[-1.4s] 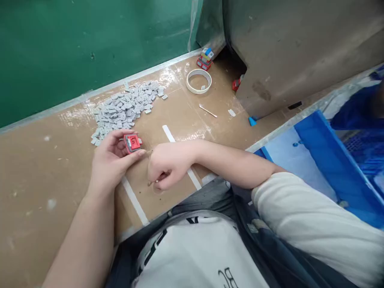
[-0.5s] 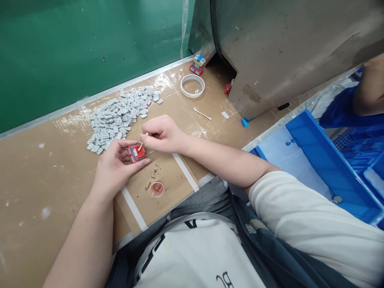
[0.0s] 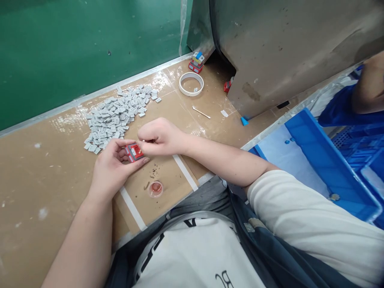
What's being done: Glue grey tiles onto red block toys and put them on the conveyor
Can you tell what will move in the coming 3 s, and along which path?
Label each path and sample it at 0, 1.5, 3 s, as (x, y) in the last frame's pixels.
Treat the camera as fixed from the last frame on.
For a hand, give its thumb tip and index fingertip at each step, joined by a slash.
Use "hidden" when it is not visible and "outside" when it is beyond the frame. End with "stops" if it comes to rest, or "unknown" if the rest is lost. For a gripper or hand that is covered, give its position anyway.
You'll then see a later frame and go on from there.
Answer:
right hand: (137, 139)/(149, 147) (137, 131)/(150, 139) (137, 132)/(155, 134)

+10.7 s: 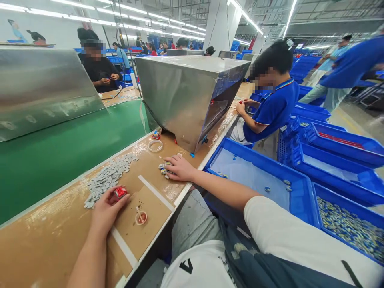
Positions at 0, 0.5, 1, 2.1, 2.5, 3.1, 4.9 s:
red block toy body: (120, 192) (121, 193) (120, 193) (98, 201) (97, 202) (97, 205) (95, 203)
spare cotton swab: (163, 158) (163, 158) (152, 150) (155, 147) stops
grey, blue and yellow toy head: hidden hidden hidden (108, 181) (114, 179) (111, 184) (138, 205)
left hand: (129, 193)/(122, 186) (130, 194)/(124, 187) (130, 194)/(124, 187) (112, 194)/(96, 189) (109, 194)/(95, 191) (109, 196)/(94, 192) (111, 193)/(99, 196)
right hand: (165, 174)/(163, 168) (163, 159)/(164, 157) (157, 152)/(158, 153) (105, 178)/(106, 182) (110, 172)/(111, 180) (108, 189)/(103, 187) (136, 221)/(145, 213)

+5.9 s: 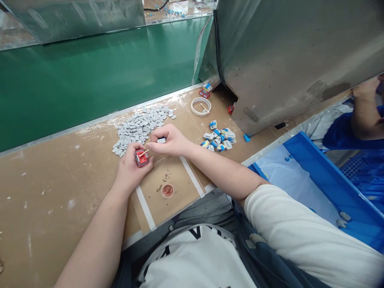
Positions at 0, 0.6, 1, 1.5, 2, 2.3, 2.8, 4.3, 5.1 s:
red block toy body: (142, 158) (142, 158) (135, 155) (130, 153) (131, 150) (131, 147) (140, 159) (128, 150) (142, 151)
glue-stained cotton swab: (145, 152) (146, 154) (164, 182) (166, 187) stops
grey, blue and yellow toy head: (161, 141) (161, 142) (167, 163) (156, 148) (150, 130) (145, 131) (146, 151) (131, 144) (136, 143)
left hand: (153, 159)/(143, 151) (154, 159)/(143, 152) (149, 155)/(136, 148) (145, 152)/(129, 145) (146, 151)/(131, 140) (147, 152)/(135, 139) (142, 165)/(148, 159) (142, 149)/(132, 132) (133, 147)/(135, 140)
right hand: (143, 146)/(157, 148) (142, 148)/(158, 149) (160, 176)/(171, 171) (148, 152)/(149, 156) (142, 136)/(139, 126) (144, 137)/(137, 128) (150, 159)/(139, 149) (141, 157)/(121, 138) (138, 161)/(135, 136)

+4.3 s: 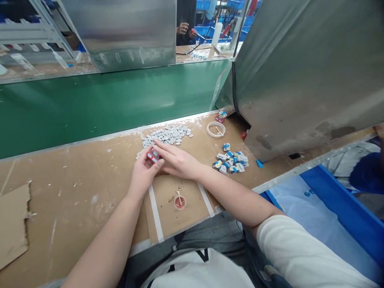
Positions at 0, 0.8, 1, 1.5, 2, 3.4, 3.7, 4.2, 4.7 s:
red block toy body: (152, 158) (163, 160) (162, 166) (160, 183) (161, 184) (163, 175) (158, 166) stops
grey, blue and yellow toy head: (155, 153) (160, 153) (162, 158) (160, 173) (160, 174) (161, 165) (152, 160) (156, 163) (155, 164)
left hand: (165, 158)/(156, 143) (157, 156)/(157, 150) (156, 164)/(158, 155) (165, 187)/(158, 178) (165, 187)/(159, 178) (170, 187)/(163, 150) (164, 170)/(154, 149) (164, 167)/(161, 155) (164, 164)/(159, 154)
right hand: (160, 166)/(150, 147) (160, 168)/(160, 147) (158, 174)/(167, 160) (156, 192)/(163, 174) (156, 192)/(165, 175) (160, 179)/(163, 164) (160, 171)/(156, 168) (157, 167)/(161, 169) (156, 169)/(154, 166)

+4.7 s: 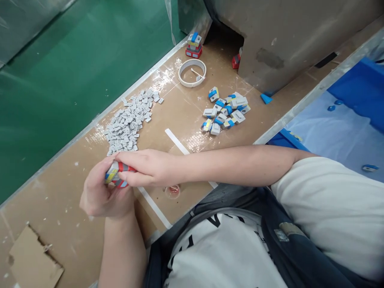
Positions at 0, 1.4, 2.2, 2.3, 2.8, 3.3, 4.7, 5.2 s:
red block toy body: (122, 176) (126, 167) (62, 186) (62, 185) (67, 210) (67, 216) (84, 237) outside
grey, blue and yellow toy head: (112, 173) (117, 163) (76, 173) (76, 173) (74, 193) (76, 196) (93, 229) outside
left hand: (130, 163)/(109, 159) (132, 160)/(117, 150) (22, 189)/(80, 163) (24, 182)/(78, 164) (17, 243)/(83, 180) (30, 244)/(75, 195) (100, 235)/(101, 220) outside/(85, 273)
right hand: (116, 180)/(114, 175) (117, 165)/(118, 167) (117, 155)/(127, 164) (118, 156)/(128, 165) (115, 161)/(127, 166) (117, 161)/(127, 166) (169, 154)/(172, 153) (153, 261)/(151, 224)

